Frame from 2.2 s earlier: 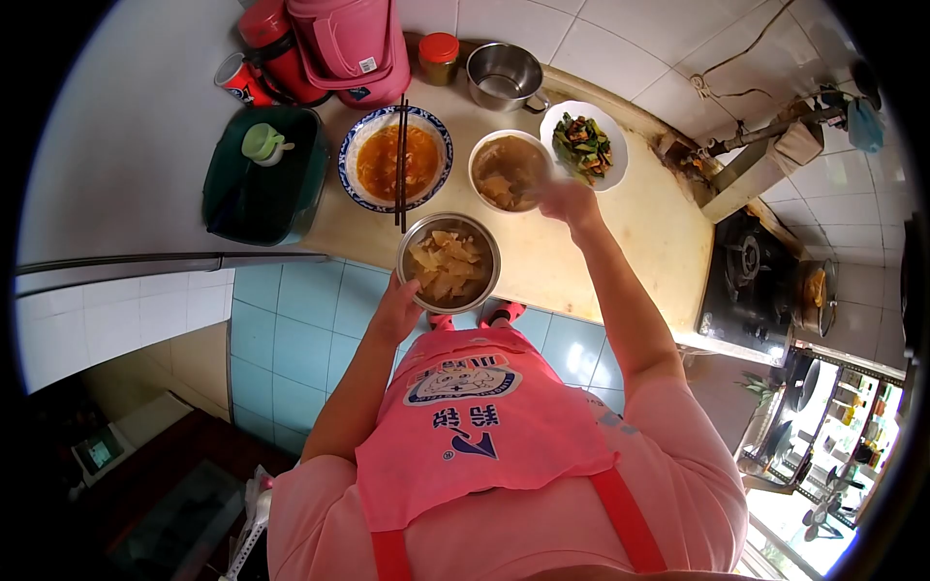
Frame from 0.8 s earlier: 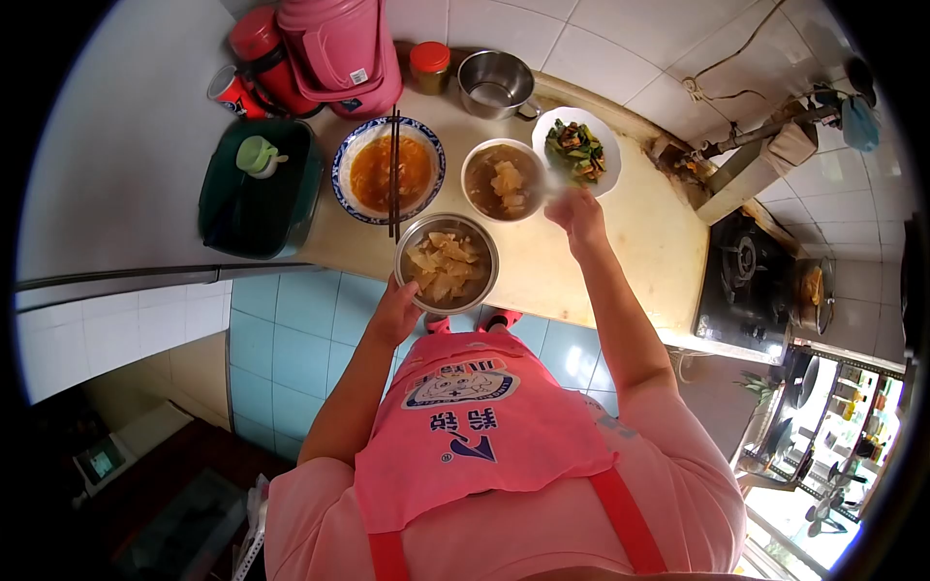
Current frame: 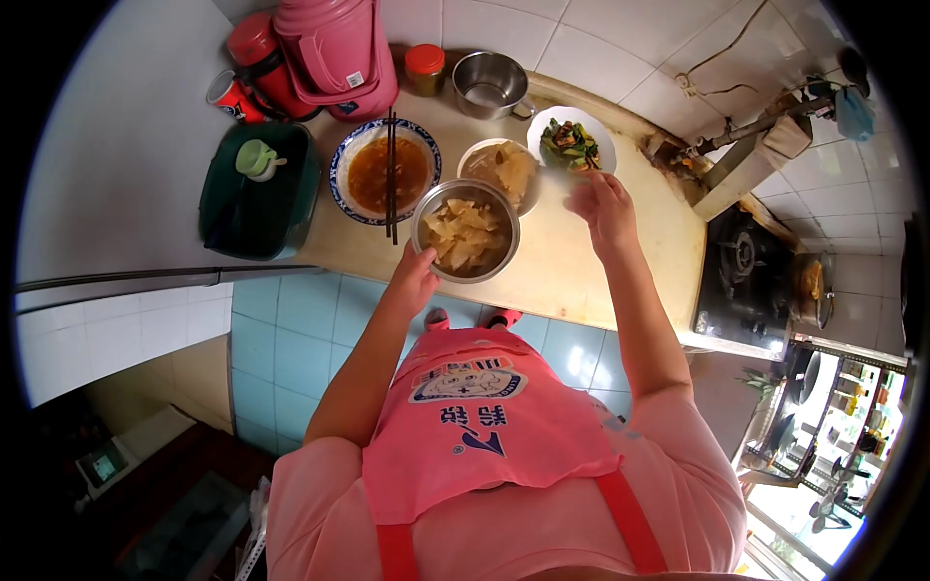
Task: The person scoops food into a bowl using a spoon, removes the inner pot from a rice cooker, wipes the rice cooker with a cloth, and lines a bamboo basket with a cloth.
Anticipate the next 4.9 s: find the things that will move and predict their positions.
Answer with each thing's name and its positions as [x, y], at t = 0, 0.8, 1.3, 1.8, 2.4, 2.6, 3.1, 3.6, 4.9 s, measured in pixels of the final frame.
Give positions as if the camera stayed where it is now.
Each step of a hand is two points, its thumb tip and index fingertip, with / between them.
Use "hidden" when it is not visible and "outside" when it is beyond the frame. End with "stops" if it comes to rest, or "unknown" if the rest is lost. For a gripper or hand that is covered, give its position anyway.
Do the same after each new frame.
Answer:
steel bowl of sliced food: [465, 231] [449, 256] [447, 260] [445, 263] [451, 255] [456, 244] [468, 226] [479, 208] [443, 263]
metal spoon: [549, 173] [551, 179] [534, 201] [529, 206] [536, 194] [539, 184] [545, 175] [535, 195] [498, 189]
left hand: [430, 250]/[436, 226] [415, 274]/[421, 250] unknown
right hand: [600, 174]/[584, 176] [578, 199]/[573, 191] [560, 203]/[551, 204] [561, 194]/[549, 199] [570, 187]/[557, 191] [575, 180]/[562, 182] [582, 175]/[570, 175] [576, 212]/[566, 205] [528, 204]/[522, 193]

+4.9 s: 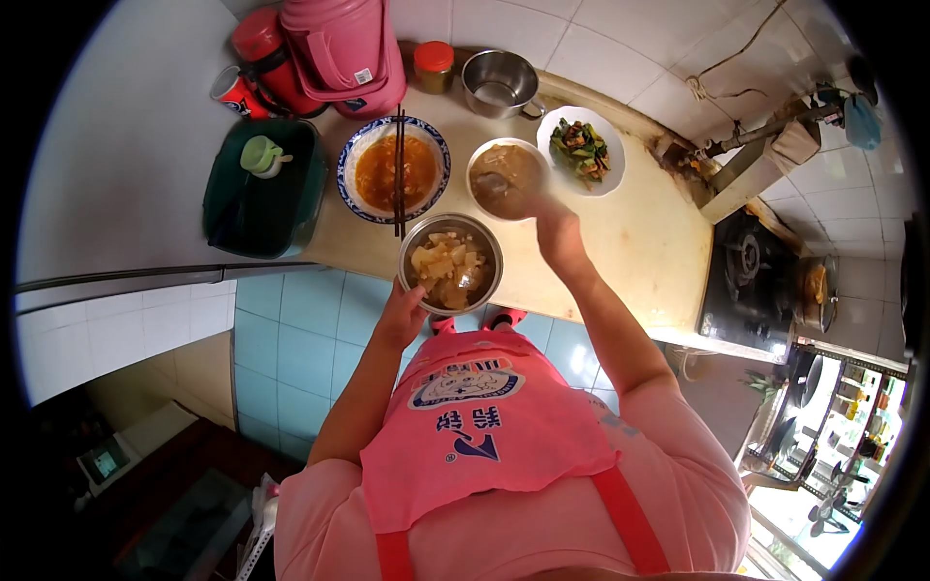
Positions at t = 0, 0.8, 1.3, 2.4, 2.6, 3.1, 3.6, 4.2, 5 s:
steel bowl of sliced food: [452, 264] [449, 256] [458, 249] [442, 300] [441, 371] [446, 520] [433, 563] [489, 477] [547, 379]
metal spoon: [509, 190] [530, 182] [540, 203] [509, 298] [507, 364] [493, 529] [476, 580] [552, 479] [611, 362]
left hand: [421, 288]/[424, 256] [418, 282]/[423, 247] [425, 272]/[428, 241] [412, 354]/[420, 319] [428, 441]/[403, 395] [446, 571]/[419, 535] outside/[415, 578] [488, 535]/[467, 497] [563, 434]/[537, 393]
right hand: [539, 205]/[533, 195] [557, 217]/[543, 198] [588, 235]/[574, 224] [598, 204]/[591, 207] [546, 283]/[543, 293] [472, 541]/[442, 524] outside/[435, 564] [590, 334]/[578, 326] [619, 174]/[610, 170]

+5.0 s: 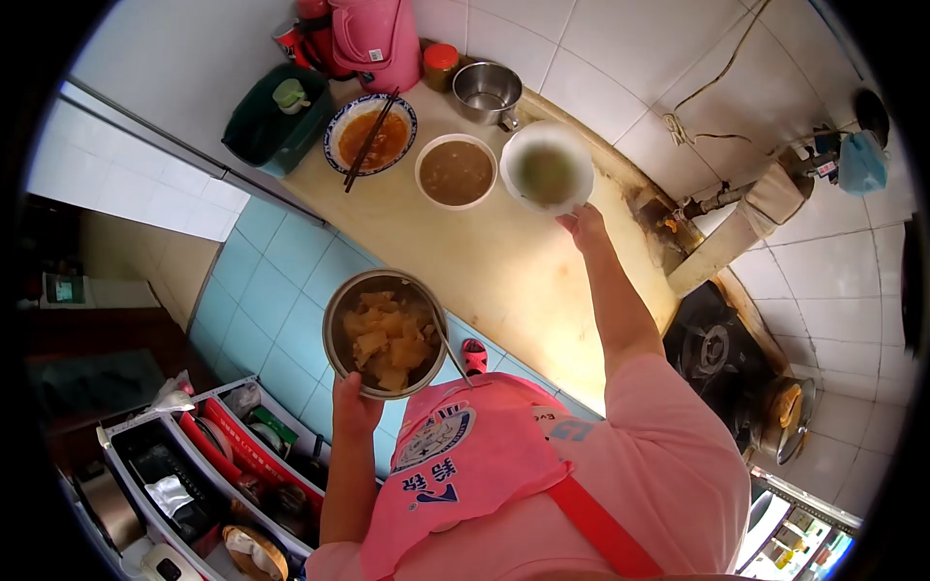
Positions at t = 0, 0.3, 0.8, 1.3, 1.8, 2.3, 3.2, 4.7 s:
steel bowl of sliced food: [385, 334] [418, 316] [489, 268] [506, 242] [506, 241] [506, 241] hidden hidden
metal spoon: [446, 343] [475, 329] [532, 286] [545, 257] hidden hidden hidden hidden
left hand: [354, 374]/[363, 335] [389, 349]/[390, 310] [462, 282]/[457, 254] [486, 253]/[458, 232] [398, 353]/[386, 333] [332, 528]/[322, 510] outside [315, 580]/[313, 577]
right hand: [574, 203]/[568, 198] [572, 220]/[563, 221] [536, 263]/[528, 247] [546, 238]/[540, 224] [495, 316]/[481, 295] [332, 518]/[325, 513] outside [186, 572]/[177, 573]

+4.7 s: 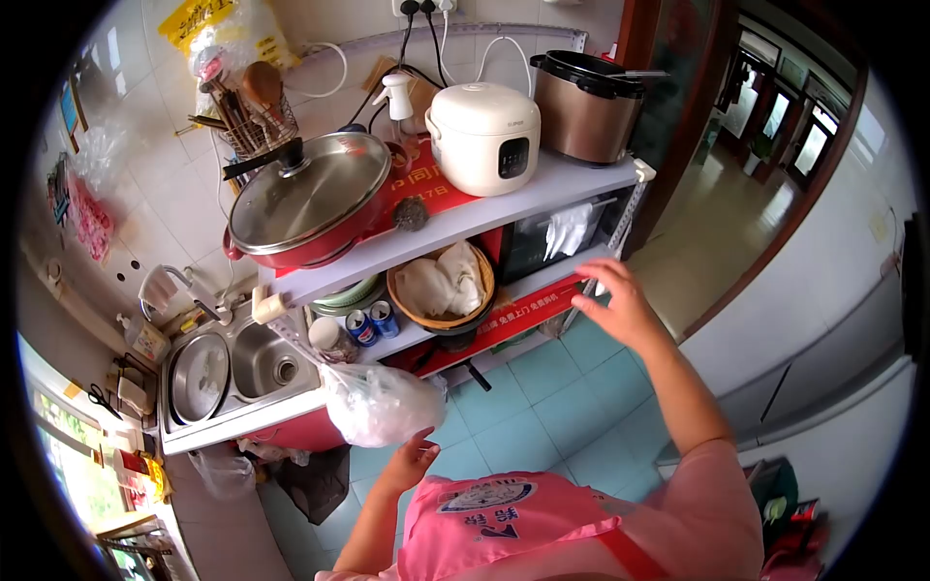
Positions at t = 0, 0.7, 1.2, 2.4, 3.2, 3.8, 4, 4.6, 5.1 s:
white rice cooker with hinged lid: [484, 137] [481, 138] [480, 135] [478, 138] [506, 121] stops
white wiping cloth: [568, 229] [568, 229] [568, 229] [568, 229] [568, 229] [577, 228] [574, 222] [567, 137] [545, 119]
left hand: [436, 449]/[429, 429] [477, 307]/[473, 286] [493, 278]/[479, 256] [504, 166]/[501, 127] [522, 201]/[518, 170] [529, 238]/[524, 224] [533, 234]/[523, 212] [469, 116]/[459, 113] [444, 96]/[446, 106]
right hand: [578, 300]/[582, 271] [517, 125]/[512, 94] [512, 119]/[507, 91] [461, 6]/[467, 10] [573, 166]/[571, 159] [585, 215]/[585, 217] [582, 217]/[574, 209] [571, 114]/[567, 107] [503, 89]/[511, 98]

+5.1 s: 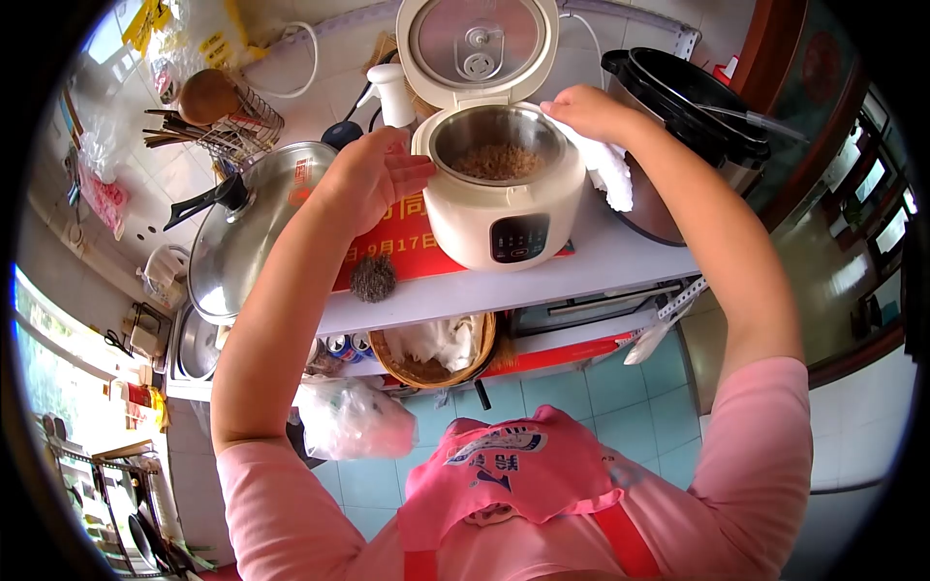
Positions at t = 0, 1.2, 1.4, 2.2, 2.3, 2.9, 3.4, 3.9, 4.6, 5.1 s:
steel inner pot of brown rice: [497, 147] [436, 96] [310, 247] outside outside outside outside outside outside hidden
white wiping cloth: [604, 163] [601, 121] [507, 226] outside outside outside outside hidden outside [550, 527]
left hand: [402, 131]/[416, 141] [183, 103]/[227, 82] [120, 402]/[154, 337] outside outside unknown
right hand: [538, 107]/[555, 118] [520, 14]/[510, 30] [365, 114]/[351, 121] outside outside outside outside unknown

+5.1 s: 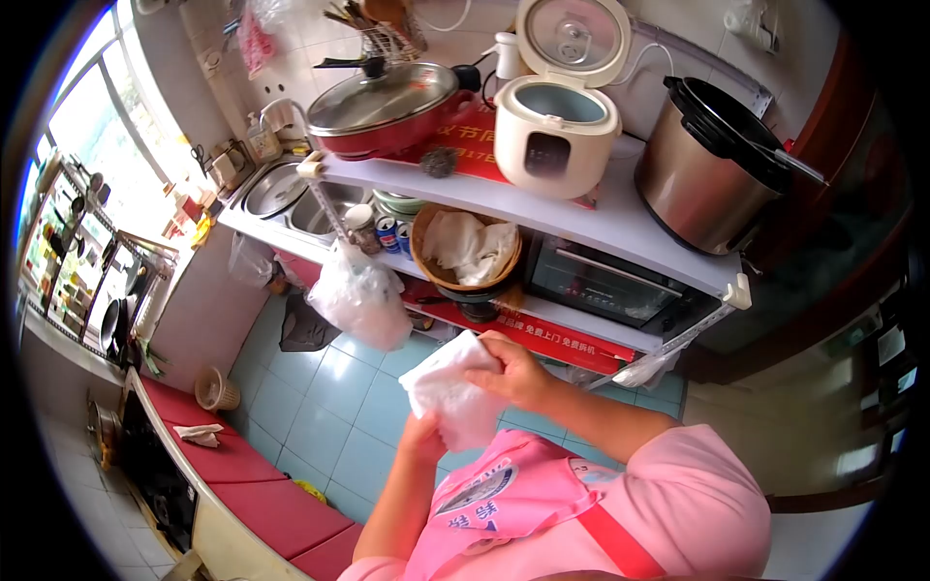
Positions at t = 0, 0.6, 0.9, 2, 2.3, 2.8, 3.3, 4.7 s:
white wiping cloth: [453, 388] [490, 34] [549, 72] [580, 75] [598, 81] [616, 89] [608, 111] [526, 74]
left hand: [429, 410]/[452, 375] [486, 48]/[485, 24] [540, 84]/[555, 72] [578, 70]/[559, 82] [596, 76]/[575, 87] [622, 97]/[607, 99] [608, 146]/[615, 123] [530, 75]/[523, 79]
right hand: [468, 378]/[462, 357] [590, 224]/[596, 194] [599, 225]/[608, 205] [625, 224]/[630, 204] [624, 230]/[628, 208] [636, 237]/[640, 215] [639, 249]/[642, 222] [613, 246]/[617, 222]

